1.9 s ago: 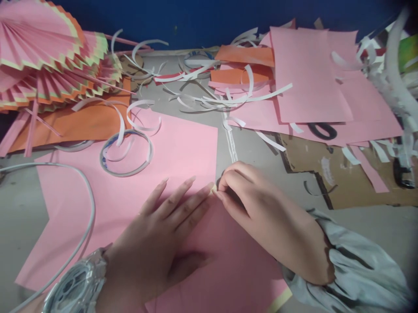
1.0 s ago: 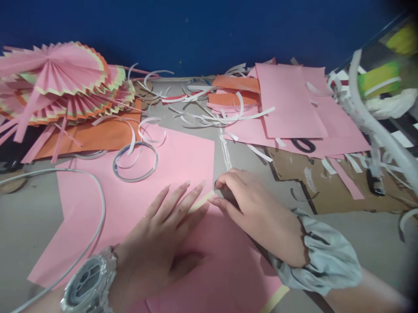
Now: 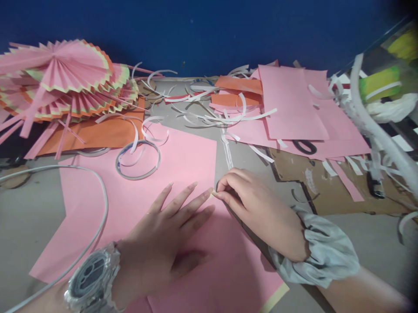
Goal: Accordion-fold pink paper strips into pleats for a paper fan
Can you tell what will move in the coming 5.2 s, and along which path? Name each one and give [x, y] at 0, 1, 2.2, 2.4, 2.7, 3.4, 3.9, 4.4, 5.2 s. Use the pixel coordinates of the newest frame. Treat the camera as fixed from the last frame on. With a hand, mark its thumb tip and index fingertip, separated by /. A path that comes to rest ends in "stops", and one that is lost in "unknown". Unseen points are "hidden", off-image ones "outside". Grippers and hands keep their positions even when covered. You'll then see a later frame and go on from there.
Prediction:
right hand: [221, 189]/[223, 196] [219, 196]/[221, 190] [221, 194]/[221, 201] [222, 197]/[222, 205] [223, 195]/[219, 193] [220, 196]/[222, 204] [219, 199]/[221, 207] [223, 199]/[225, 202] [223, 192]/[225, 199]

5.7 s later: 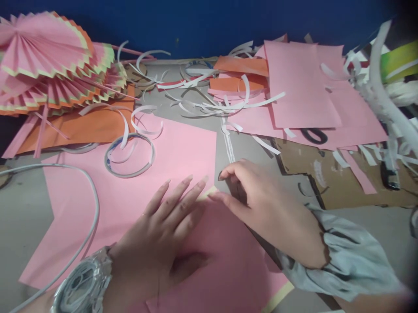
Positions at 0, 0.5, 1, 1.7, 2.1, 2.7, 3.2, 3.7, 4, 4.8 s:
pink paper sheet with yellow edges: [214, 263] [214, 265] [213, 265] [213, 266] [213, 285] [228, 293] [226, 281] [211, 257] [205, 251] [226, 259]
black-handled scissors: [313, 135] [313, 135] [313, 135] [313, 135] [313, 135] [313, 135] [313, 135] [313, 135] [313, 135] [324, 125]
left hand: [207, 254]/[208, 202] [201, 250]/[210, 202] [203, 251]/[214, 203] [204, 255]/[208, 200] [195, 236]/[192, 217] [202, 229]/[186, 240] [243, 190]/[220, 203] [238, 191]/[211, 202] [234, 198]/[205, 205] [220, 166]/[192, 187]
right hand: [220, 190]/[223, 181] [223, 190]/[223, 190] [220, 185]/[226, 193] [216, 201]/[222, 190] [220, 203]/[226, 202] [230, 189]/[246, 209] [245, 178]/[244, 191] [234, 174]/[241, 189] [269, 146]/[267, 161] [357, 127]/[366, 141]

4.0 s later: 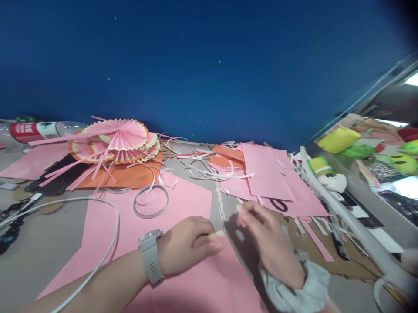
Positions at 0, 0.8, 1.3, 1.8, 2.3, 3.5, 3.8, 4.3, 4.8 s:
pink paper sheet with yellow edges: [199, 287] [214, 292] [212, 279] [211, 266] [212, 271] [209, 281] [208, 283] [208, 286] [209, 288]
black-handled scissors: [278, 203] [277, 200] [249, 195] [222, 200] [224, 211] [231, 234] [234, 240] stops
left hand: [221, 243]/[202, 246] [213, 217]/[195, 230] [216, 222]/[208, 239] [215, 218]/[213, 234] [221, 236]/[223, 248] [211, 232]/[222, 234] [217, 230]/[221, 238] [210, 238]/[222, 237] [207, 238]/[219, 240]
right hand: [242, 208]/[243, 219] [291, 205]/[298, 215] [263, 202]/[261, 215] [241, 210]/[241, 205] [228, 225]/[224, 215] [242, 274]/[240, 248] [246, 276]/[240, 249] [242, 271]/[240, 245] [246, 264]/[240, 245]

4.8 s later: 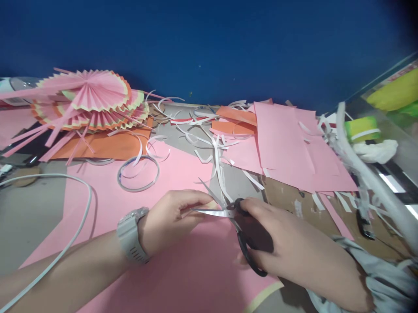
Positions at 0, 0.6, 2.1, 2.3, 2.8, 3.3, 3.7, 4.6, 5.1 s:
pink paper sheet with yellow edges: [199, 270] [198, 268] [200, 267] [200, 267] [198, 265] [198, 262] [198, 261] [201, 272] [203, 275]
black-handled scissors: [233, 214] [233, 212] [234, 213] [233, 212] [233, 210] [233, 210] [233, 210] [239, 202] [243, 197]
left hand: [201, 215]/[216, 218] [194, 213]/[213, 217] [200, 211]/[215, 215] [205, 210]/[217, 213] [213, 206]/[219, 212] [213, 203]/[218, 210] [213, 202]/[217, 211] [219, 208]/[218, 209] [221, 207]/[219, 222]
right hand: [247, 243]/[241, 222] [253, 237]/[246, 225] [252, 239]/[253, 234] [251, 238]/[250, 233] [250, 235]/[247, 233] [249, 233]/[246, 232] [249, 231]/[246, 232] unknown

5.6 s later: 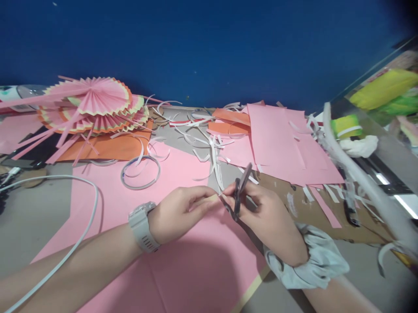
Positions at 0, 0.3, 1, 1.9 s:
pink paper sheet with yellow edges: [202, 261] [202, 263] [205, 262] [219, 255]
black-handled scissors: [240, 190] [235, 187] [281, 155] [275, 166]
left hand: [218, 200]/[220, 207] [218, 203]/[219, 211] [215, 198]/[219, 188] [226, 261]/[241, 245]
right hand: [231, 198]/[227, 197] [227, 202]/[222, 201] [275, 169]/[271, 174] [267, 172]/[276, 161]

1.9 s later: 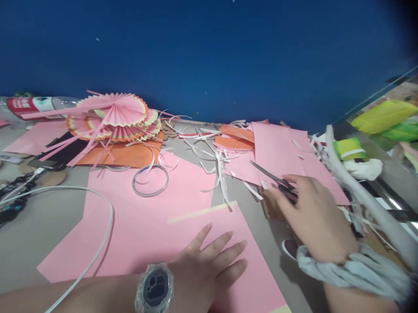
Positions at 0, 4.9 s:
pink paper sheet with yellow edges: [222, 270] [204, 269]
left hand: [229, 278]/[245, 261] [307, 86]/[288, 99]
right hand: [272, 189]/[280, 178] [185, 178]/[184, 165]

